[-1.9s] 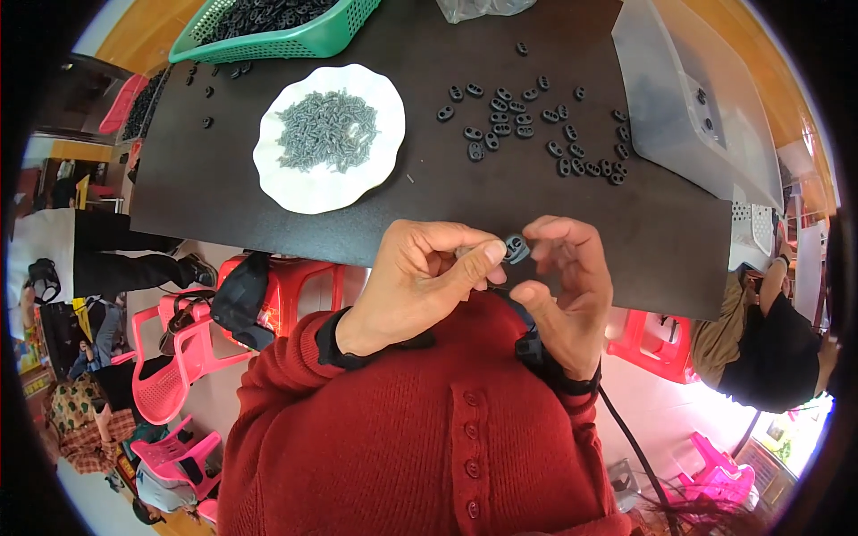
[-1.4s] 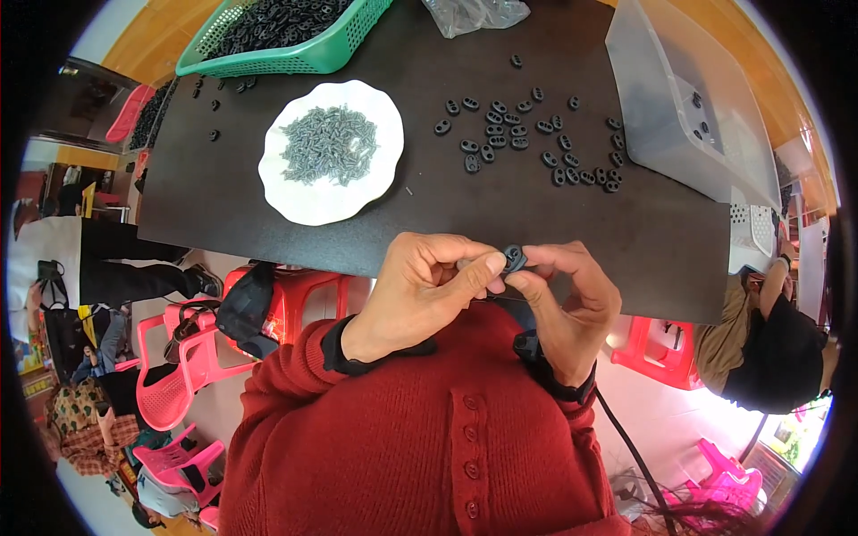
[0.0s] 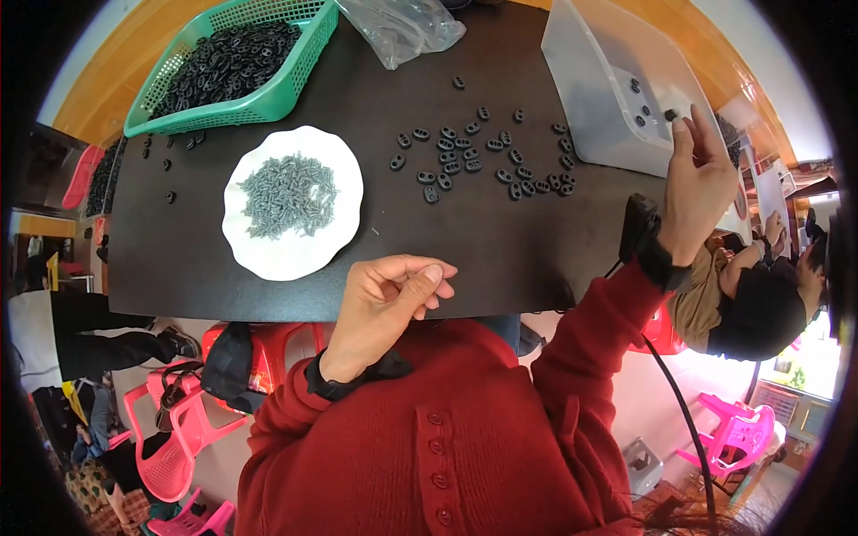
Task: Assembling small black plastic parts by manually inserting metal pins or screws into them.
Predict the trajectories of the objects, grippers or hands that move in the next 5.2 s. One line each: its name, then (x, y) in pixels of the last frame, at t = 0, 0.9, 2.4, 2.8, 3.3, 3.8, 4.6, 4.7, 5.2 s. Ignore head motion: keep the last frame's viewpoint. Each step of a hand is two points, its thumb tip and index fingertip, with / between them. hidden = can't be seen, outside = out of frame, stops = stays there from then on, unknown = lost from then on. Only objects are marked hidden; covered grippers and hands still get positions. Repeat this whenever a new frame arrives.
black oval plastic piece: (515, 192) (488, 176) hidden hidden hidden hidden hidden hidden hidden
black oval cord lock housing: (430, 194) (430, 194) (430, 194) (430, 194) (430, 194) (424, 189) (412, 249) stops
black oval cord lock housing: (404, 139) (404, 139) (404, 139) (404, 139) hidden hidden (385, 264) (388, 267) hidden
left hand: (432, 285)/(445, 289) (400, 277)/(412, 268) (337, 301)/(345, 298) (357, 295)/(363, 290) (363, 303)/(368, 298) (364, 276)/(378, 269) (367, 281)/(375, 268) (372, 283)/(377, 271) (385, 269)/(389, 270)
right hand: (679, 134)/(687, 122) (490, 190)/(494, 177) (455, 129)/(468, 122) (396, 158)/(402, 134) (394, 153)/(390, 138) (401, 222)/(394, 199) (390, 291)/(386, 275) (390, 288)/(387, 278) (407, 266)/(414, 266)

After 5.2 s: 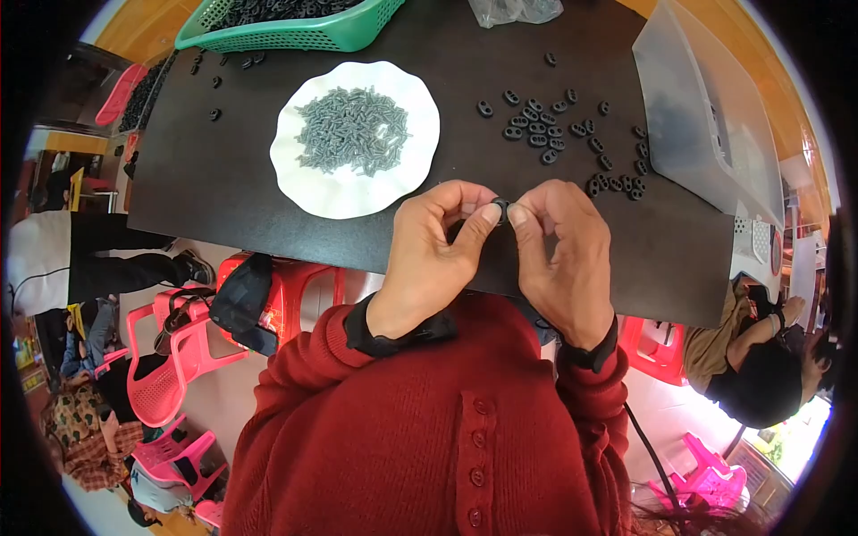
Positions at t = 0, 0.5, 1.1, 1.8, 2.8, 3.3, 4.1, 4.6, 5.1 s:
black oval cord lock housing: (499, 210) (495, 200) (479, 198) (509, 176) (511, 187) stops
dark gray cord lock insert: (505, 210) (536, 186) (513, 166) hidden (508, 222) (504, 238) (468, 241) (448, 247) (471, 243)
left hand: (490, 223)/(491, 226) (481, 208)/(497, 211) (454, 203)/(473, 205) (480, 194)/(489, 200) (481, 229)/(494, 235) (477, 234)/(489, 243) (441, 243)/(455, 261) (422, 230)/(443, 269) (447, 237)/(453, 269)
right hand: (520, 226)/(528, 228) (546, 201)/(547, 210) (538, 194)/(543, 193) (541, 189)/(544, 179) (521, 243)/(516, 237) (511, 251)/(510, 247) (468, 273)/(473, 246) (449, 282)/(454, 244) (477, 276)/(483, 257)

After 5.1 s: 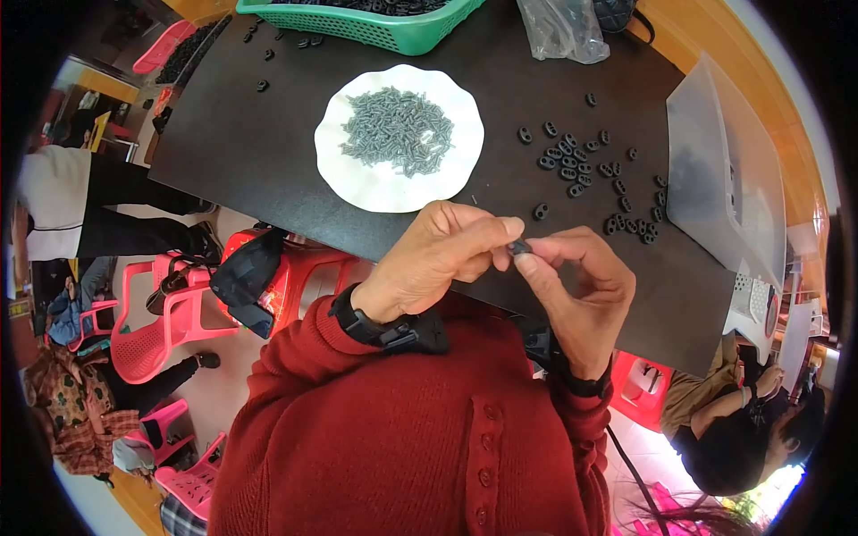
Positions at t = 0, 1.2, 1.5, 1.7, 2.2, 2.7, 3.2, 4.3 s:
dark gray cord lock insert: (520, 248) (536, 260) (549, 273) (562, 271) (564, 246) (554, 252) (577, 267) (638, 293)
left hand: (502, 239)/(501, 268) (476, 256)/(482, 262) (398, 188)/(386, 185) (401, 187)/(392, 185) (399, 172)/(390, 174) (380, 181)/(374, 179) (496, 236)/(484, 232) (628, 289)/(617, 296)
right hand: (520, 277)/(529, 261) (533, 293)/(544, 267) (545, 302)/(558, 278) (556, 301)/(568, 275) (559, 274)/(569, 251) (551, 280)/(560, 253) (574, 296)/(584, 270) (624, 319)/(647, 294)

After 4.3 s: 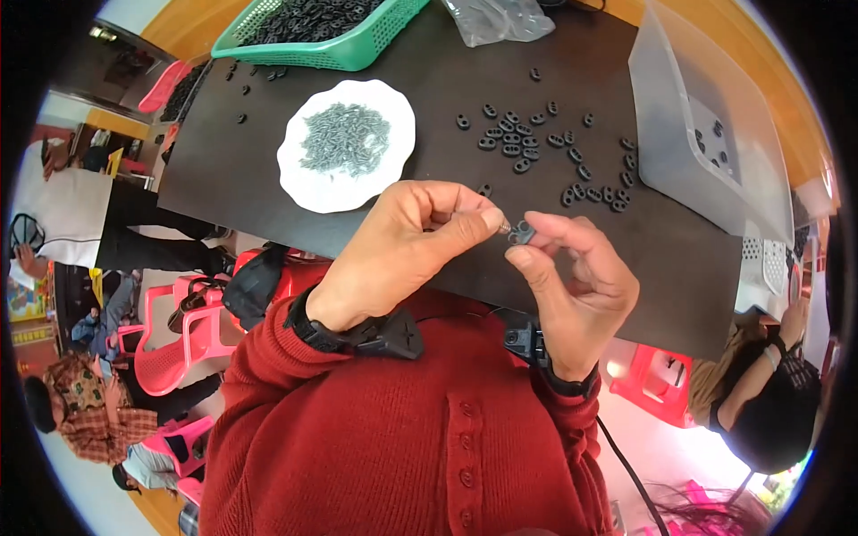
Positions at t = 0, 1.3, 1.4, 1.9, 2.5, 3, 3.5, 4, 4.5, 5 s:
black oval cord lock housing: hidden (434, 242) (435, 243) (433, 242) (431, 240) (461, 222) (487, 221) (477, 205) (510, 211) (485, 201)
dark gray cord lock insert: (521, 233) (512, 244) (512, 245) (521, 241) (514, 246) (560, 241) (549, 240) (525, 231) (505, 219) (525, 218)
small metal spring: (505, 228) (503, 242) (504, 242) (508, 237) (505, 245) (548, 233) (537, 234) (513, 226) (494, 220) (513, 213)
left hand: (492, 227)/(493, 241) (493, 247)/(492, 256) (494, 250)/(493, 259) (482, 225)/(495, 250) (489, 252)/(494, 257) (448, 200)/(487, 206) (475, 227)/(495, 203) (454, 199)/(479, 206) (490, 215)/(502, 221) (461, 205)/(481, 211)
right hand: (509, 267)/(526, 231) (507, 277)/(516, 243) (508, 276)/(516, 243) (514, 270)/(526, 239) (502, 278)/(517, 247) (542, 270)/(562, 239) (534, 269)/(553, 237) (509, 263)/(527, 231) (499, 238)/(510, 211) (517, 247)/(530, 217)

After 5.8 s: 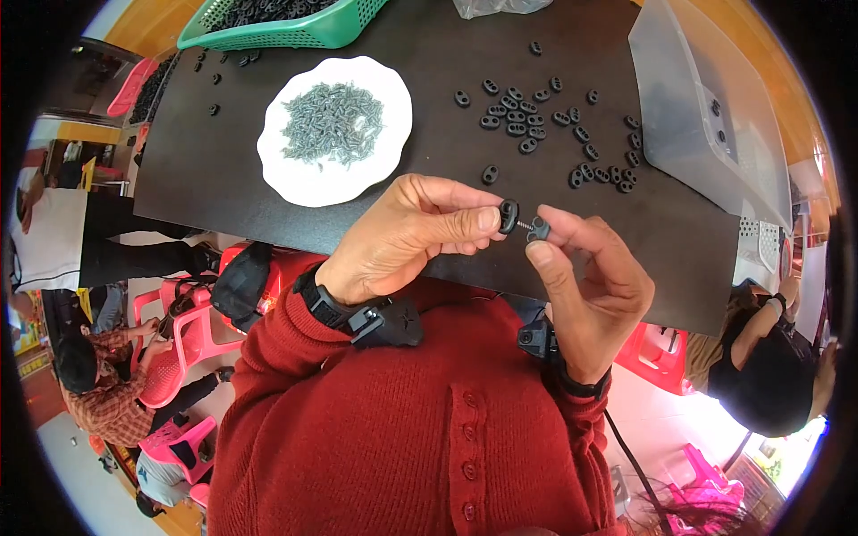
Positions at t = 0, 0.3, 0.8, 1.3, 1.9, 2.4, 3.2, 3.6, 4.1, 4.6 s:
black oval cord lock housing: (508, 216) (498, 217) (497, 228) (499, 230) (500, 233) (498, 235) (497, 264) (490, 269) (478, 281) (482, 280)
dark gray cord lock insert: (539, 230) (539, 232) (522, 241) (525, 243) (526, 247) (523, 247) (503, 278) (493, 281) (481, 291) (488, 289)
small metal spring: (524, 225) (524, 226) (507, 236) (511, 239) (511, 242) (509, 242) hidden hidden hidden hidden
left hand: (480, 230)/(495, 222) (476, 233)/(493, 224) (473, 238)/(493, 235) (470, 238)/(488, 233) (477, 245)/(491, 234) (478, 251)/(490, 237) (481, 274)/(495, 266) (472, 284)/(486, 271) (463, 293)/(478, 285) (468, 298)/(477, 287)
right hand: (527, 267)/(543, 229) (527, 270)/(543, 230) (513, 275)/(528, 238) (517, 279)/(532, 242) (518, 283)/(531, 244) (518, 283)/(530, 247) (488, 317)/(489, 256) (476, 320)/(485, 263) (470, 324)/(473, 278) (476, 320)/(481, 275)

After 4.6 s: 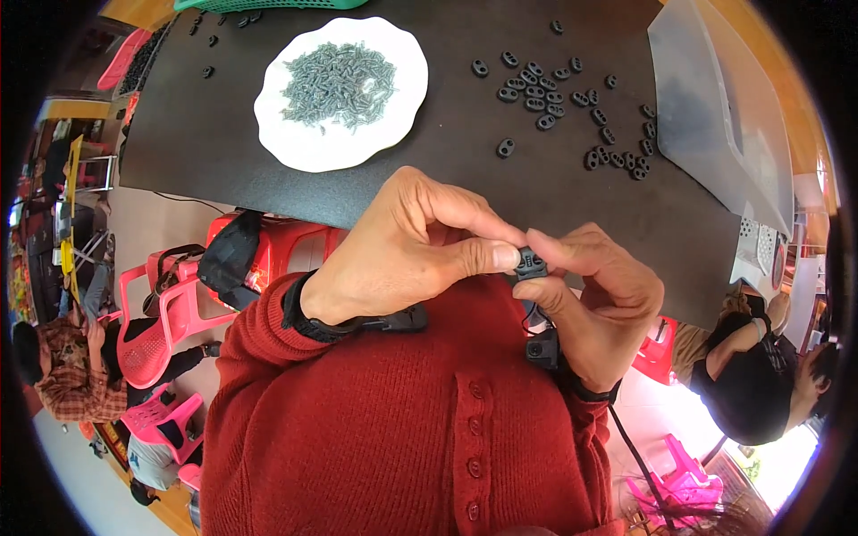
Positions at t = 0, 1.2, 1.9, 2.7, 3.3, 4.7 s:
black oval cord lock housing: (505, 147) (505, 147) (505, 147) (505, 147) (500, 130) (318, 146)
black oval cord lock housing: (527, 259) (558, 187) (728, 130) hidden hidden hidden
dark gray cord lock insert: (532, 269) (562, 200) (731, 137) hidden hidden hidden
left hand: (512, 278)/(520, 266) (527, 210)/(541, 199) (518, 189)/(544, 169) (435, 169)/(454, 167) (378, 161)/(403, 161) (228, 162)/(260, 143)
right hand: (513, 303)/(529, 254) (584, 235)/(594, 210) (742, 175)/(735, 177) (567, 128)/(567, 106) (469, 140)/(475, 123) (307, 112)/(313, 98)

